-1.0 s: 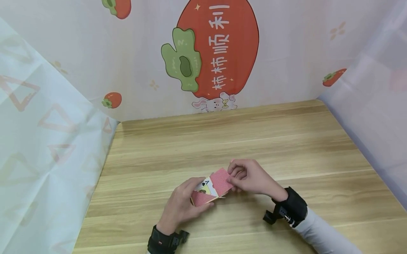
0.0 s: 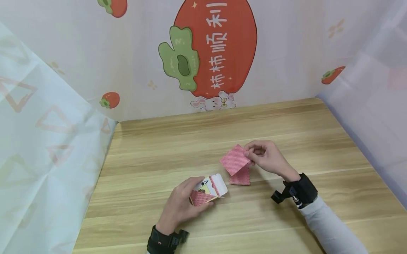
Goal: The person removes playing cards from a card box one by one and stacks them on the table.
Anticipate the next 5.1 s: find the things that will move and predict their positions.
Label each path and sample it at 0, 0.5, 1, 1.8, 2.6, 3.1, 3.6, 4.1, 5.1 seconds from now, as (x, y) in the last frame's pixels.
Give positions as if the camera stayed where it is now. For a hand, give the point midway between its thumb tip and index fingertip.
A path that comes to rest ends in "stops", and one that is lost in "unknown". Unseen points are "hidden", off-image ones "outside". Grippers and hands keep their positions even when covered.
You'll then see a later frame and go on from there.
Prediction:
red-backed playing card: (235, 160) (236, 161) (240, 167) (239, 172) (238, 165) stops
red-backed playing card: hidden hidden hidden hidden hidden (216, 186) (216, 185) (218, 185) (225, 175)
right hand: (243, 155) (241, 155) (239, 156) (236, 160) (215, 189) (215, 192) (216, 192) (218, 189) (231, 170)

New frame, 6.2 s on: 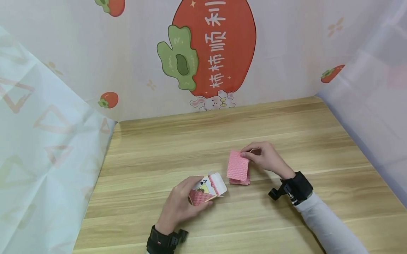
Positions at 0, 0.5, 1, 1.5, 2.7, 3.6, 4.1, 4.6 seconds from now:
right hand: (238, 156) (237, 160) (236, 162) (236, 162) (221, 176) (215, 192) (216, 192) (221, 184)

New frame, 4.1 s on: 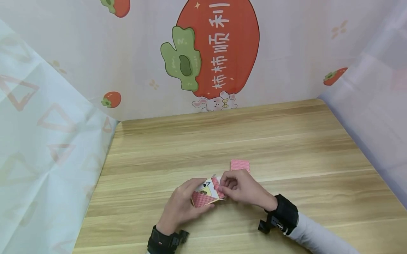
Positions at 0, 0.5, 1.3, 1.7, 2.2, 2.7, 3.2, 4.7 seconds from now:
red-backed playing card: (218, 186) (220, 183) (223, 175) (230, 160) (241, 159) (240, 169) (239, 171) (237, 166)
right hand: (218, 192) (222, 184) (229, 170) (240, 156) (245, 149) (241, 160) (240, 161) (231, 168)

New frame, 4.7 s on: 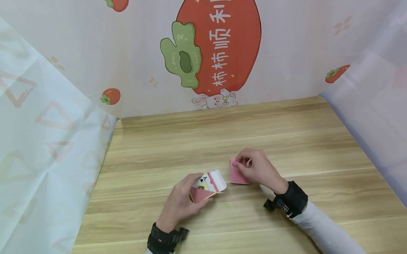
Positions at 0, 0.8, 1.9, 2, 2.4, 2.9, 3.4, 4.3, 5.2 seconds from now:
red-backed playing card: hidden hidden (216, 183) (216, 183) (217, 179) (224, 169) (234, 161) (240, 165) (240, 171)
right hand: (232, 166) (216, 191) (218, 190) (218, 189) (221, 181) (233, 166) (241, 155) (241, 156) (239, 161)

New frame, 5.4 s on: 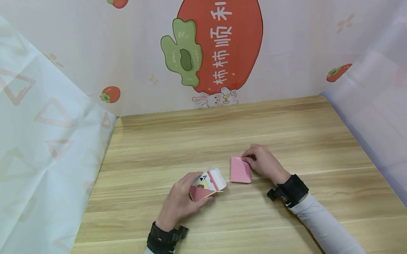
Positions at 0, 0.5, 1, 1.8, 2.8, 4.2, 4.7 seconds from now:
red-backed playing card: hidden hidden hidden hidden (218, 183) (233, 164) (240, 157)
right hand: (239, 160) (240, 160) (232, 166) (216, 189) (219, 191) (240, 159) (244, 148)

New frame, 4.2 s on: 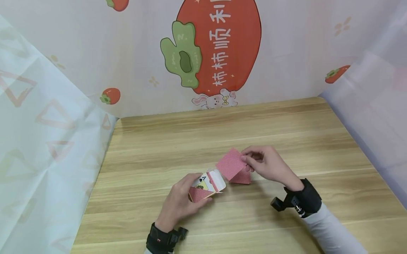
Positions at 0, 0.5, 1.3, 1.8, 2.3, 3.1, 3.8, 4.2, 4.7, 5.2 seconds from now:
red-backed playing card: (231, 164) (238, 157) (238, 171) stops
right hand: (239, 160) (243, 149) (239, 160) (238, 160) (239, 161) (236, 162) (218, 191) (216, 193) (216, 193) (217, 190)

